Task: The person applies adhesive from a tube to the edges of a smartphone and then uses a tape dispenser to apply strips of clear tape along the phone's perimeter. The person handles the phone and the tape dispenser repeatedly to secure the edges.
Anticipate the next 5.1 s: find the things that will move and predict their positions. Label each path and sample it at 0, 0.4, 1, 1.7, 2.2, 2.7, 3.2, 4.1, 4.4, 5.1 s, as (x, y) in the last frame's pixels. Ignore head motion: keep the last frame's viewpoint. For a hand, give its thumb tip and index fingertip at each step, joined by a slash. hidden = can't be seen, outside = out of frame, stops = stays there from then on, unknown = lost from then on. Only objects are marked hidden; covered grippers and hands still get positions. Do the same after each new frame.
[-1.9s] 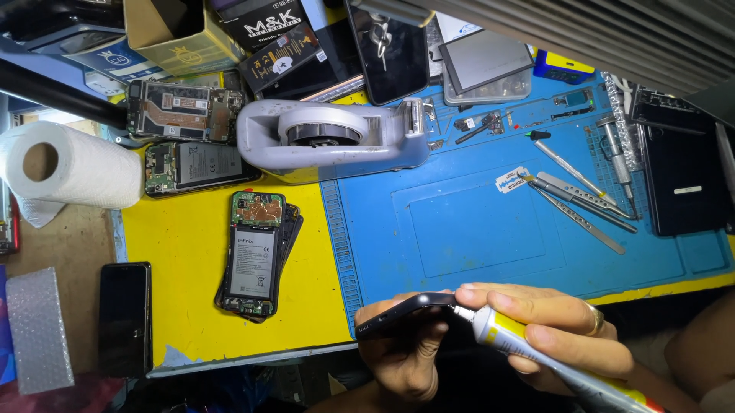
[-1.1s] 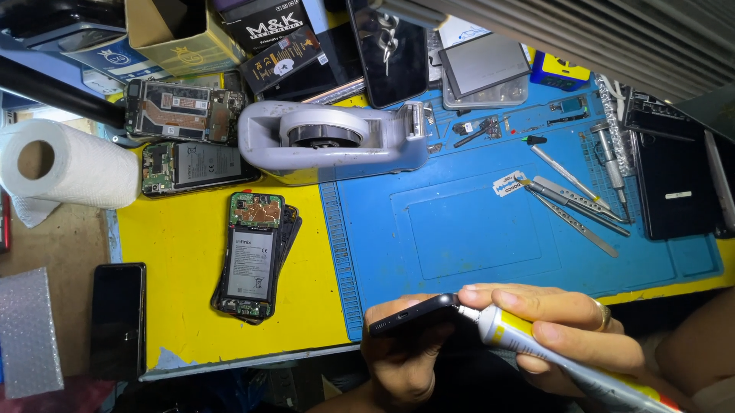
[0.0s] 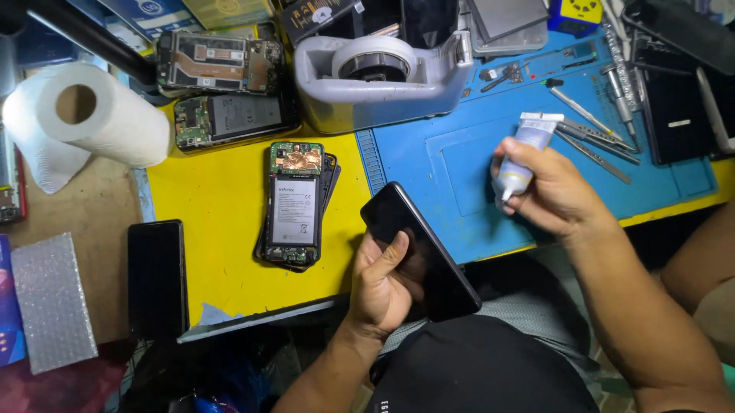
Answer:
black smartphone: (420, 252) (423, 258) (488, 215) (480, 179) (436, 250) (440, 243) (442, 267) (392, 299) (347, 310) (255, 287)
adhesive tube: (523, 158) (527, 147) (523, 99) (537, 139) (524, 142) (527, 129) (492, 115) stops
gray tape dispenser: (382, 80) (382, 80) (382, 80) (382, 80) (382, 80) (382, 80) (379, 80) (390, 91) (437, 120) (407, 188)
left hand: (402, 226)/(398, 218) (408, 238)/(396, 211) (483, 188)/(475, 164) (488, 161)/(467, 133) (433, 233)/(416, 196) (427, 217)/(414, 188) (428, 237)/(421, 211) (377, 259)/(377, 255) (319, 288)/(318, 278) (249, 252)/(250, 235)
right hand: (506, 139)/(498, 151) (498, 147)/(516, 148) (491, 127)/(523, 108) (489, 132)/(500, 142) (502, 160)/(493, 141) (503, 139)/(497, 111) (441, 116)/(446, 54) (427, 140)/(448, 107) (482, 175)/(497, 132) (465, 226)/(463, 189)

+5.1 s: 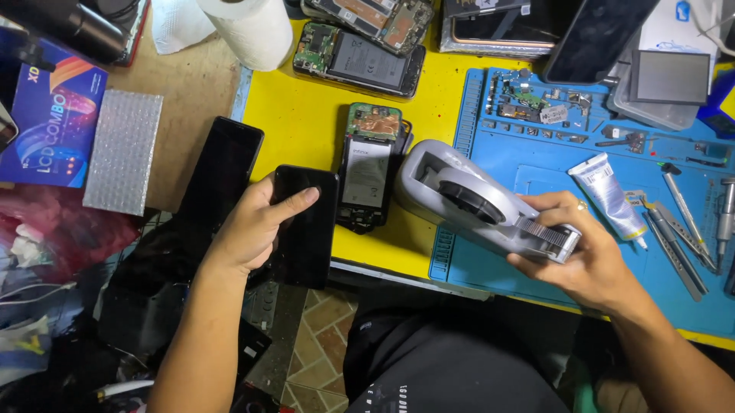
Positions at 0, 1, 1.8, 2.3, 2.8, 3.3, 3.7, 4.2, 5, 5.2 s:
black smartphone: (303, 227) (263, 228) (425, 266) (426, 253) (431, 258) (443, 263) (456, 267) (469, 273) stops
gray tape dispenser: (482, 204) (409, 162) (404, 135) stops
opened Infinix phone with exposed battery and copper shield: (369, 168) (293, 144) stops
left hand: (314, 194)/(317, 178) (262, 193)/(254, 191) (419, 237)/(421, 226) (432, 237)/(431, 232) (438, 244)/(437, 240) (452, 242)/(454, 241) (474, 252)/(470, 250) (487, 260)/(479, 253) (485, 263)/(478, 256) (487, 265)/(476, 259)
right hand: (516, 264)/(534, 230) (442, 217)/(463, 185) (486, 191)/(468, 168) (485, 189)/(478, 183) (496, 199)/(494, 196) (495, 202)/(491, 198) (537, 226)/(536, 211) (526, 277)/(552, 239) (525, 272)/(535, 259) (520, 274)/(530, 262)

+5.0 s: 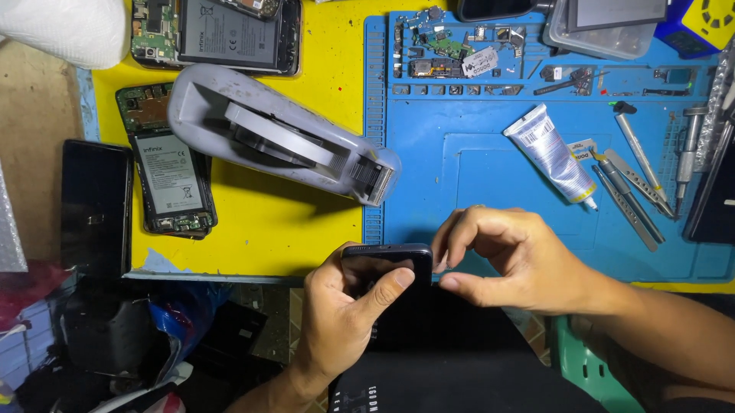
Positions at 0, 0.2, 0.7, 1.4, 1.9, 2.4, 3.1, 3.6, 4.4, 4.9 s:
black smartphone: (390, 291) (391, 291) (392, 279) (391, 277) (392, 279) (395, 306) (394, 327) (372, 294) (324, 286) (332, 277)
left hand: (407, 273)/(403, 262) (408, 276)/(400, 266) (409, 282)/(391, 273) (412, 280)/(395, 272) (407, 278)/(392, 269) (407, 275)/(417, 258) (386, 274)/(407, 288) (355, 274)/(351, 261) (329, 284)/(323, 260) (334, 271)/(329, 248)
right hand: (445, 285)/(455, 268) (440, 289)/(450, 272) (434, 285)/(447, 270) (433, 270)/(445, 263) (437, 276)/(446, 270) (444, 277)/(444, 277) (402, 265)/(415, 247) (449, 163)/(460, 199) (438, 141)/(441, 164) (379, 212)/(361, 189)

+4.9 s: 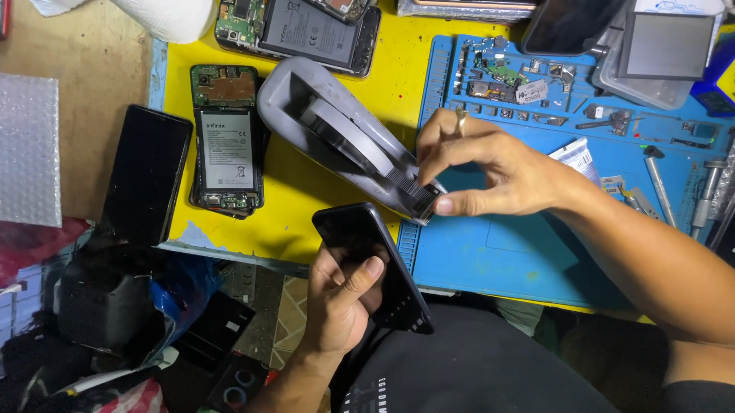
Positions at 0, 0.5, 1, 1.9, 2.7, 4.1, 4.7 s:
black smartphone: (373, 270) (365, 258) (373, 262) (394, 287) (394, 294) (380, 300) (345, 245)
left hand: (378, 264)/(372, 242) (377, 258)/(370, 248) (385, 263)/(380, 253) (419, 287)/(409, 262) (425, 299)/(415, 263) (379, 306)/(381, 277) (357, 272)/(337, 227)
right hand: (438, 213)/(420, 189) (439, 206)/(441, 201) (456, 229)/(455, 229) (447, 295)/(451, 296) (441, 304)/(447, 306) (452, 216)/(447, 177) (435, 201)/(437, 192)

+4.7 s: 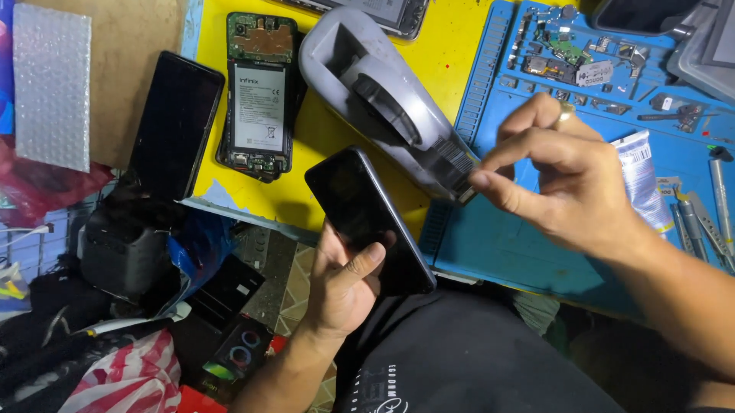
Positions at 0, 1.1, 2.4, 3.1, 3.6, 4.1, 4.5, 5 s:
black smartphone: (370, 221) (397, 232) (408, 245) (419, 246) (415, 247) (426, 270) (428, 276) (421, 276)
left hand: (381, 251)/(363, 202) (425, 261)/(402, 210) (430, 281)/(412, 228) (445, 296)/(420, 241) (444, 287)/(420, 239) (434, 250)/(442, 236) (430, 253)/(441, 247) (415, 251)/(435, 250)
right hand: (475, 184)/(479, 174) (487, 200)/(485, 200) (478, 309)/(480, 313) (464, 296)/(470, 303) (466, 297)/(468, 301) (447, 303)/(445, 304) (438, 302)/(448, 287) (430, 279)/(447, 256)

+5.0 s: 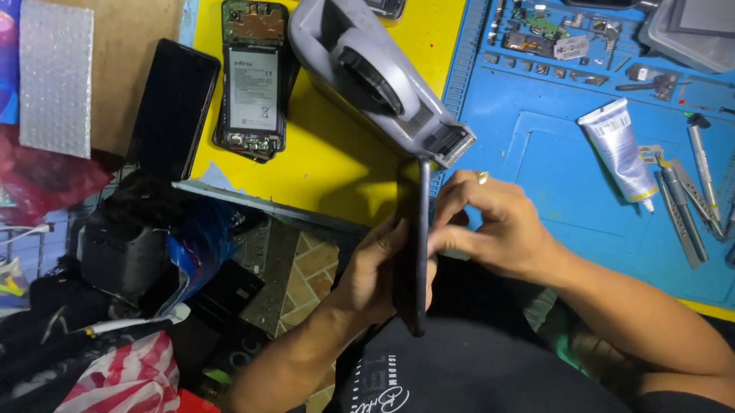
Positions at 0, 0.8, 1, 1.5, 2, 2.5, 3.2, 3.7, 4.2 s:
black smartphone: (413, 245) (375, 211) (368, 208) (370, 218) (372, 218) (373, 217) (381, 227) stops
left hand: (407, 221)/(427, 221) (372, 230)/(380, 198) (375, 249)/(383, 221) (374, 253)/(378, 221) (395, 267)/(385, 226) (379, 258)/(378, 228) (391, 279)/(384, 237) stops
right hand: (422, 244)/(438, 222) (461, 161)/(456, 142) (463, 157)/(464, 143) (475, 171)/(479, 169) (475, 174)/(474, 173) (428, 284)/(424, 268) (415, 288)/(420, 292) (417, 292)/(420, 299) (455, 277)/(456, 285)

